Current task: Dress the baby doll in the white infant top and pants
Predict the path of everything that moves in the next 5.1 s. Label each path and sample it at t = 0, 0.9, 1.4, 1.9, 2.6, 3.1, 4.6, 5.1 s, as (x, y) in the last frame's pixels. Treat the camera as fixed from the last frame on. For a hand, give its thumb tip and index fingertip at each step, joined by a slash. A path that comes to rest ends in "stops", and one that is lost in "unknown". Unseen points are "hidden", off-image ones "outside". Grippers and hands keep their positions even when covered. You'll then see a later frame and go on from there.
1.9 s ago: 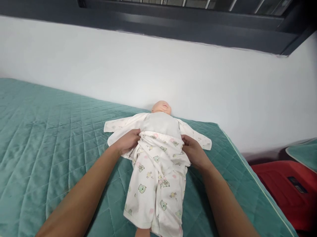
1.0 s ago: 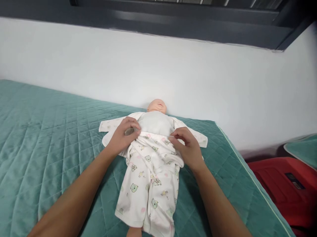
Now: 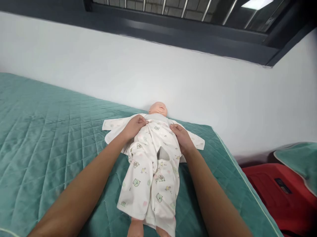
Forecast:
left hand: (149, 121)/(145, 123) (141, 128)/(139, 132) (144, 135)/(144, 131) (142, 137)/(142, 131) (139, 134)/(141, 132) (144, 135)/(147, 133) unknown
right hand: (171, 125)/(171, 129) (173, 140)/(173, 139) (174, 136)/(171, 136) (173, 142)/(173, 141) (175, 138)/(174, 138) (168, 138)/(164, 135) (168, 138)/(164, 134) (166, 135)/(164, 130)

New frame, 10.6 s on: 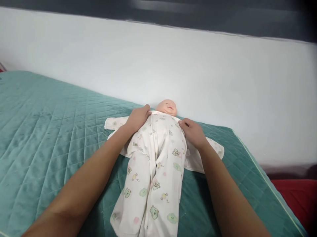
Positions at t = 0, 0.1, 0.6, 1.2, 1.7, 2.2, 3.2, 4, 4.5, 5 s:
white printed infant pants: (155, 170) (155, 169) (156, 168) (153, 183) (153, 189) (146, 217) (150, 197) (151, 203) (151, 181) (153, 183)
left hand: (150, 112)/(148, 113) (150, 111)/(148, 112) (149, 121)/(153, 113) (115, 200)/(128, 186) outside outside outside outside outside outside
right hand: (179, 121)/(182, 129) (180, 120)/(183, 128) (177, 125)/(172, 119) (185, 180)/(180, 159) outside outside outside outside outside outside

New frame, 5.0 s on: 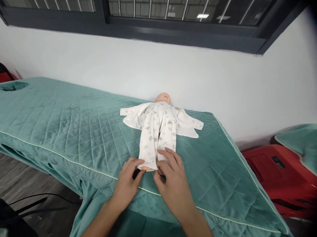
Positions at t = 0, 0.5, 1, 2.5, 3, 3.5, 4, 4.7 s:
white long-sleeved infant top: (136, 115) (136, 115) (136, 115) (141, 114) (141, 118) (139, 117) (146, 116) (147, 117)
left hand: (142, 168)/(145, 162) (127, 163)/(130, 158) (147, 133)/(152, 130) (139, 126)/(145, 124) (131, 120)/(126, 120) (120, 115)/(117, 117) (124, 116)/(122, 114) (130, 117)/(132, 115)
right hand: (160, 168)/(155, 170) (176, 161)/(171, 155) (177, 136)/(172, 131) (182, 140)/(178, 143) (198, 132)/(199, 133) (198, 134)/(200, 132) (174, 123)/(167, 118) (176, 101)/(175, 100)

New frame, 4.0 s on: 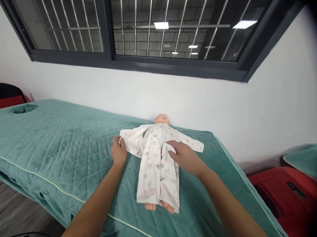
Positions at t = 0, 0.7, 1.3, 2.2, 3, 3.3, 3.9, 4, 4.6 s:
white long-sleeved infant top: (144, 138) (145, 139) (160, 142) (160, 146) stops
left hand: (121, 139)/(120, 137) (127, 140)/(129, 138) (153, 152)/(161, 145) (160, 122)/(161, 124) (162, 121)/(162, 124) (162, 123)/(163, 124) (163, 126)/(164, 128) (163, 126)/(165, 128) (161, 126)/(164, 123)
right hand: (169, 150)/(163, 144) (171, 125)/(170, 123) (165, 128)/(164, 125) (166, 128)/(164, 126) (165, 129)/(164, 124) stops

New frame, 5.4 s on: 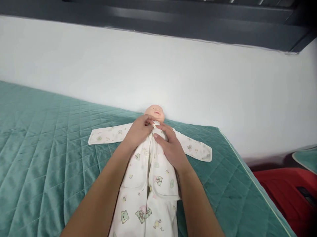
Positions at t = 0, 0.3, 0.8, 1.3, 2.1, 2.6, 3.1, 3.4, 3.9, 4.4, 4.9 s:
left hand: (153, 126)/(158, 122) (150, 124)/(158, 125) (149, 127)/(155, 126) (147, 124)/(150, 122) (152, 139)/(151, 141) (153, 140)/(152, 140) (155, 141)/(150, 134) (153, 142)/(148, 135) (151, 146)/(155, 141) (148, 157)/(147, 155) (149, 161)/(146, 161)
right hand: (155, 134)/(155, 127) (156, 134)/(157, 129) (156, 133)/(153, 128) (165, 132)/(163, 132) (156, 141)/(154, 138) (157, 143)/(154, 137) (147, 149)/(148, 140) (147, 149)/(151, 138) (160, 142)/(159, 140) (150, 164)/(159, 171) (154, 154)/(158, 170)

